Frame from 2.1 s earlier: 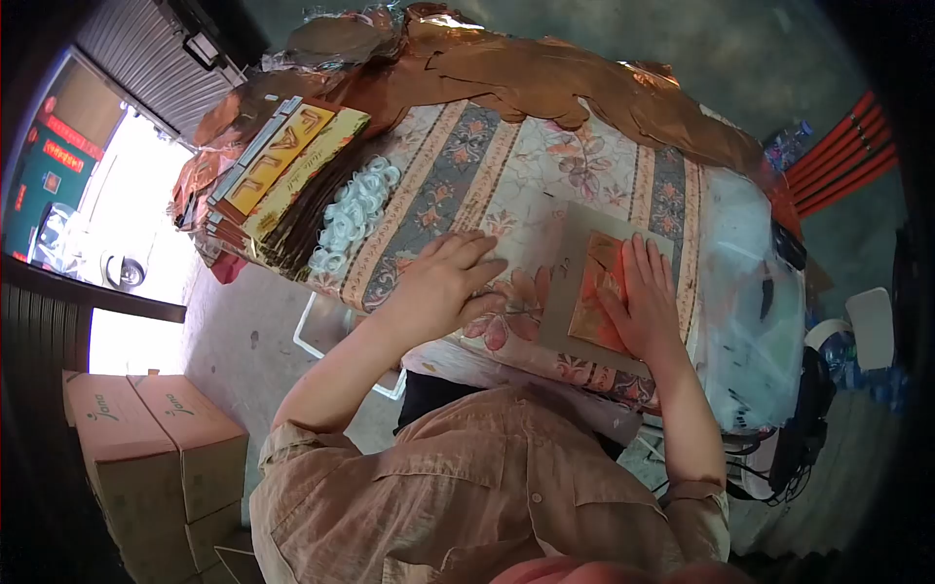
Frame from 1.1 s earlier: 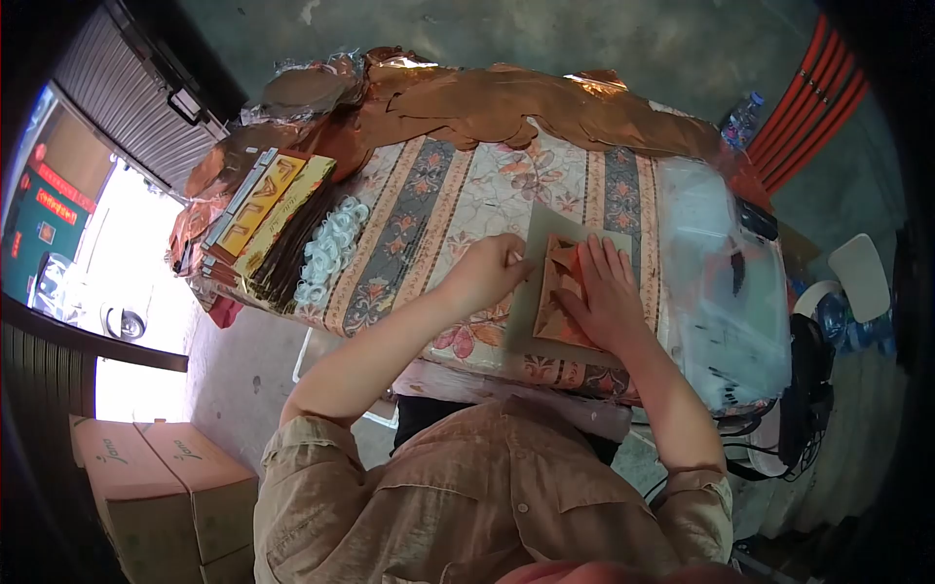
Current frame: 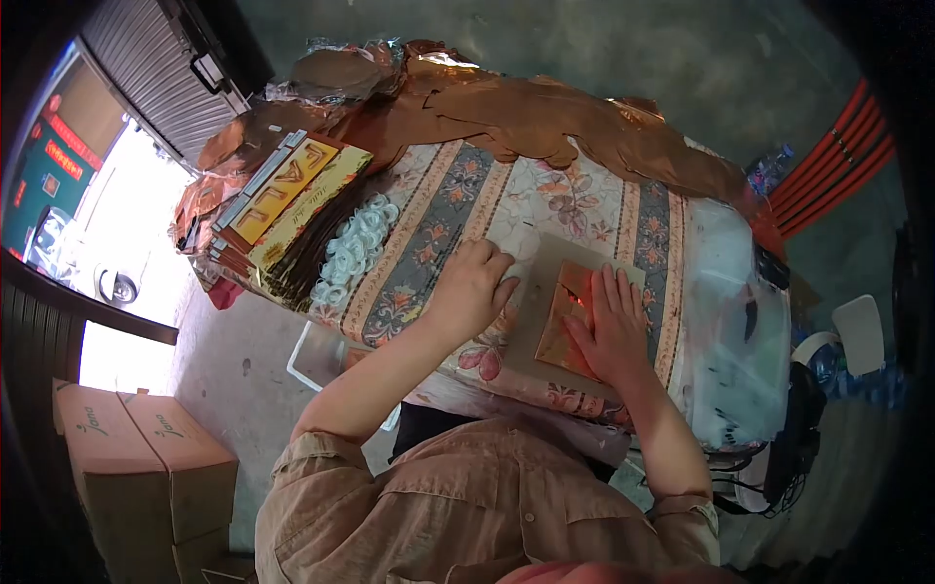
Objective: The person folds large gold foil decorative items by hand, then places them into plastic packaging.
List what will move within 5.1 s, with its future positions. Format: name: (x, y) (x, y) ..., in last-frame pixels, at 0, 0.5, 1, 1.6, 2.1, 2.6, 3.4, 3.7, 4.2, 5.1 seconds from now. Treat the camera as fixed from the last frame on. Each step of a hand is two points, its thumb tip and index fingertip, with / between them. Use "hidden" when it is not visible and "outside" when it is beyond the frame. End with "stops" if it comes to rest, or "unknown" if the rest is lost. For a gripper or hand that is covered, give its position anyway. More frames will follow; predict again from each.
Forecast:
clear plastic bag with warning text: (465, 285) (471, 288) (491, 298) (506, 304) (523, 303) (527, 299) (524, 301) (524, 302) stops
left hand: (511, 283)/(507, 264) (516, 278)/(518, 259) (528, 298)/(528, 285) (532, 319)/(538, 296) (535, 308)/(531, 297) (535, 320)/(530, 319) (537, 322)/(531, 320) (544, 319)/(532, 316) (529, 340)/(536, 272) (530, 355)/(555, 272)

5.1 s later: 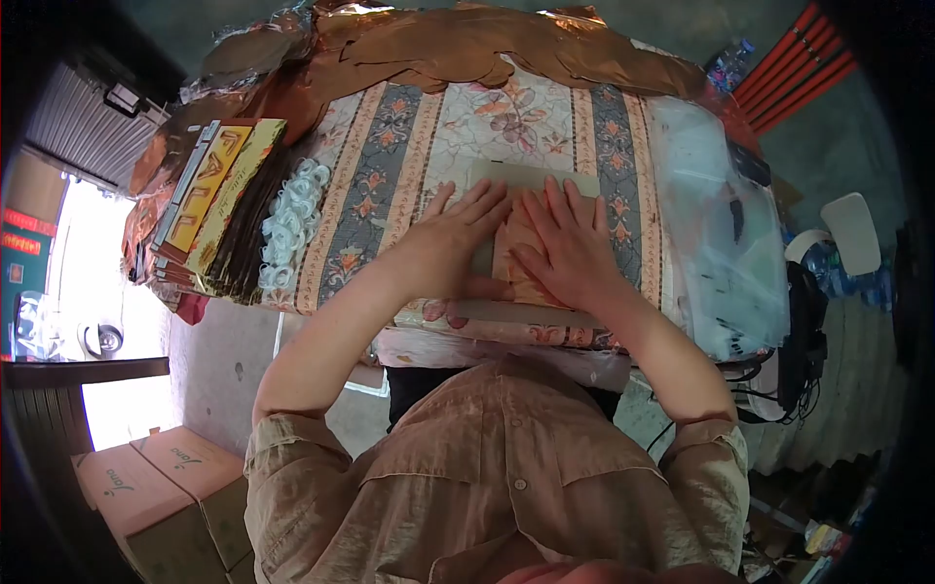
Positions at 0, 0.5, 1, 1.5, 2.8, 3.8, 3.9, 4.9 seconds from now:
folded gold foil on backing card: (532, 247) (545, 248) (546, 246) (519, 243) (499, 243) (468, 237) (469, 236) (488, 236)
clear plastic bag with warning text: (482, 242) (505, 243) (505, 240) (478, 240) (458, 240) (431, 232) (432, 230) (468, 228)
right hand: (519, 247)/(531, 191) (587, 308)/(589, 196) (592, 311)/(592, 199) unknown

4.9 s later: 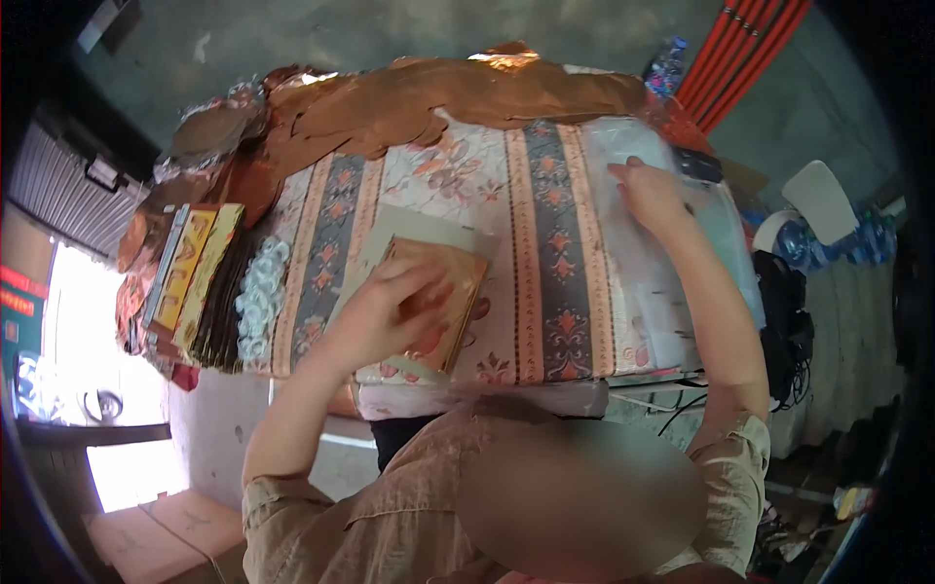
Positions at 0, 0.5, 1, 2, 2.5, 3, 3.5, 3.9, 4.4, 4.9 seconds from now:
folded gold foil on backing card: (425, 295) (420, 296) (413, 292) (411, 290) (412, 292) (420, 290) (417, 289) (417, 289) (406, 284) (407, 287)
left hand: (439, 333)/(446, 272) (467, 318)/(462, 283) (457, 334)/(460, 299) (458, 318)/(457, 288) (463, 319)/(459, 288) (425, 391)/(429, 362) (453, 400)/(451, 368) (453, 394)/(454, 367) (445, 392)/(453, 369) (461, 391)/(454, 348)
right hand: (621, 184)/(616, 177) (624, 187)/(621, 185) (631, 215)/(630, 205) (511, 293)/(502, 279) (504, 295)/(499, 279) (510, 305)/(507, 289) (467, 337)/(473, 335) (471, 337)/(475, 337) (464, 330)/(471, 328) (459, 331)/(468, 328)

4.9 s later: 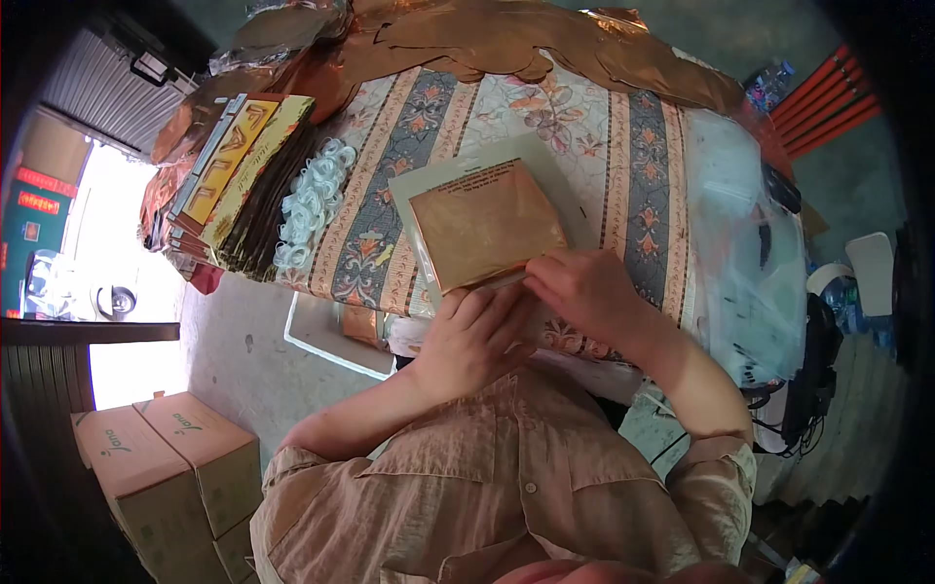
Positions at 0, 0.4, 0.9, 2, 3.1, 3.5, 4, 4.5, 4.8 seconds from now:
folded gold foil on backing card: (489, 222) (486, 219) (479, 199) (478, 212) (467, 210) (472, 209) stops
clear plastic bag with warning text: (489, 222) (486, 219) (479, 199) (478, 212) (467, 210) (472, 209) stops
left hand: (519, 348)/(528, 300) (519, 355)/(522, 306) (516, 354)/(523, 302) (531, 337)/(536, 287) (531, 338)/(532, 289) (529, 337)/(532, 289) (467, 268)/(467, 247) (468, 268)/(469, 251) (466, 261)/(468, 246)
right hand: (536, 283)/(547, 282) (536, 281)/(540, 280) (525, 262)/(531, 260) (582, 253)/(593, 253) (545, 251)/(533, 229) (550, 246)/(539, 229) (539, 284)/(530, 262) stops

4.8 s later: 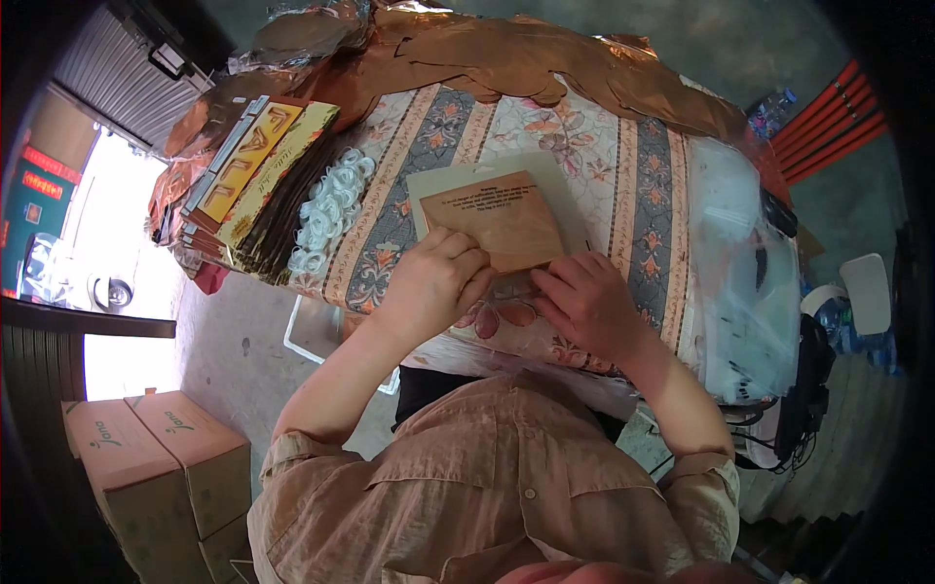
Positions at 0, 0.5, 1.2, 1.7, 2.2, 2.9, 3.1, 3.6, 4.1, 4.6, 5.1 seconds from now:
folded gold foil on backing card: (491, 222) (493, 224) (496, 229) (496, 227) (491, 223) (492, 224) (489, 224) (483, 223) (491, 231) (503, 243) (508, 245)
clear plastic bag with warning text: (491, 222) (493, 224) (496, 229) (496, 227) (491, 223) (492, 224) (488, 222) (484, 218) (490, 227) (505, 238) (509, 240)
left hand: (481, 276)/(483, 262) (485, 273)/(480, 264) (510, 341)/(526, 309) (509, 340)/(516, 310) (509, 347)/(517, 313) (480, 165)/(464, 158) (476, 155)/(454, 161) (472, 154)/(462, 160) (477, 165)/(466, 169) (484, 158)/(477, 163) (491, 154)/(473, 168)
right hand: (543, 302)/(541, 277) (537, 289)/(535, 264) (530, 289)/(535, 283) (528, 294)/(528, 288) (528, 289)/(527, 285) (515, 301)/(526, 286) (521, 296)/(527, 288) (524, 288)/(519, 272) (559, 180)/(558, 172) (534, 151)/(542, 156) (541, 151)/(549, 156)

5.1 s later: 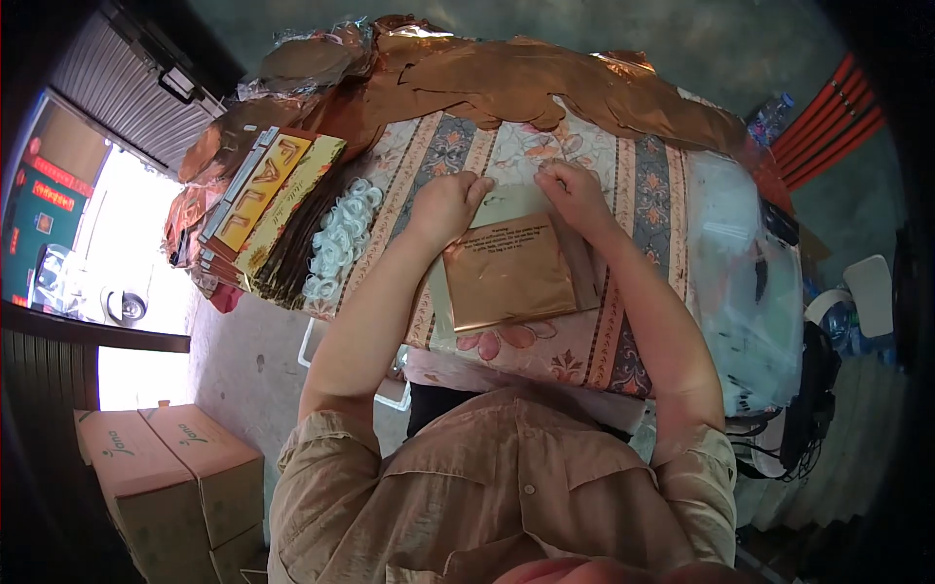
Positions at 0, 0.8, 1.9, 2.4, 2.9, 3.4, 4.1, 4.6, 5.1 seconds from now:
left hand: (492, 182)/(476, 196) (487, 186)/(477, 182) (519, 381)/(529, 360) (514, 376)/(526, 358) (526, 328)/(536, 298) (521, 311)/(532, 285) (488, 274)/(503, 253) stops
right hand: (540, 177)/(548, 181) (550, 196)/(552, 184) (544, 333)/(547, 332) (532, 326)/(537, 325) (604, 316)/(608, 308) (575, 305)/(577, 299) (516, 337)/(514, 321) (563, 326)/(563, 312) (567, 318)/(568, 292)

